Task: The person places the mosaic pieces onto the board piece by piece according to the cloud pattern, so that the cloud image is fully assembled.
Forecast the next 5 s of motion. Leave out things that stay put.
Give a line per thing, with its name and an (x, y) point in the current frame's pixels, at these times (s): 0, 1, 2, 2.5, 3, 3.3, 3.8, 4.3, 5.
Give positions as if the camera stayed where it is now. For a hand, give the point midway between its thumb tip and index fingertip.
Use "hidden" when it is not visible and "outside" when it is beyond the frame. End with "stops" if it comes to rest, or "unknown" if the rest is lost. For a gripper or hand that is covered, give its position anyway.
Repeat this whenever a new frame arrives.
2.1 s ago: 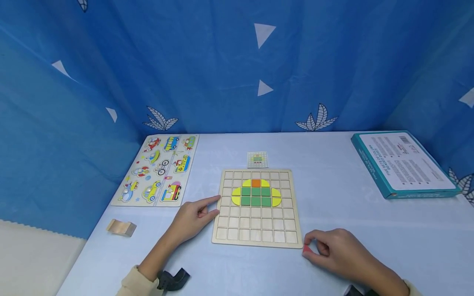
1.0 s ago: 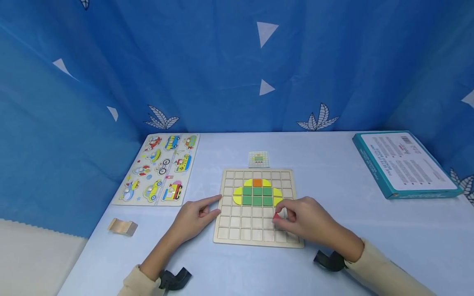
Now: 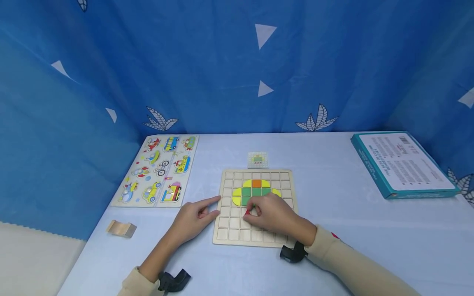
right hand: (246, 218) (251, 203) (255, 216) (250, 221) (248, 219) (248, 218) (251, 215) (283, 193) (334, 222)

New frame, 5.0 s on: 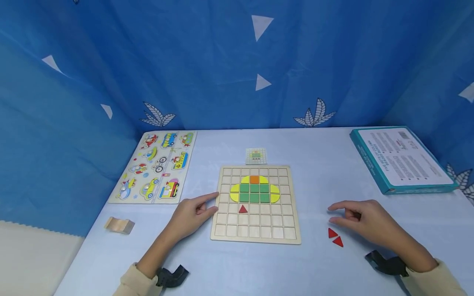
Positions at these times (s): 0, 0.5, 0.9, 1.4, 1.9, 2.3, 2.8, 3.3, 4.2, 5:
red triangle mosaic piece: (332, 234) (331, 233) (331, 232) (331, 230) (331, 229) (329, 226) (326, 227) (323, 224) (274, 214) (256, 210)
right hand: (331, 219) (330, 235) (329, 234) (331, 232) (334, 231) (331, 229) (327, 231) (323, 229) (273, 219) (254, 213)

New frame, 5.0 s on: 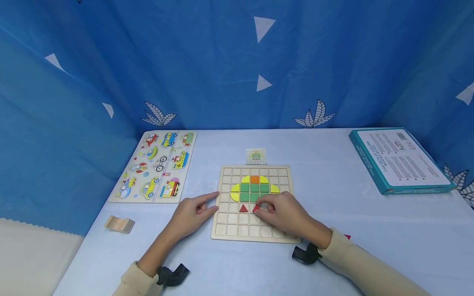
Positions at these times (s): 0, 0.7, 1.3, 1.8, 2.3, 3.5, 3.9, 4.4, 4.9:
red triangle mosaic piece: (347, 237) (347, 237) (347, 237) hidden hidden (347, 233) (346, 233) (345, 233) (322, 221)
right hand: (254, 213) (253, 213) (254, 214) (279, 215) (327, 228) (353, 234) (352, 237) (346, 237) (322, 225)

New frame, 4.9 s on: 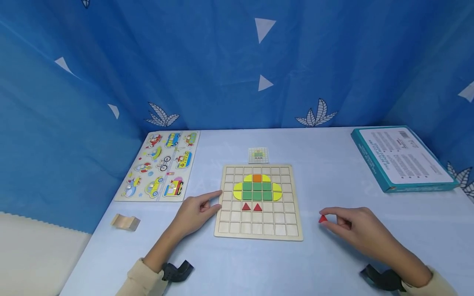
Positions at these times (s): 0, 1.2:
red triangle mosaic piece: (323, 219) (268, 206)
right hand: (324, 223) (266, 211)

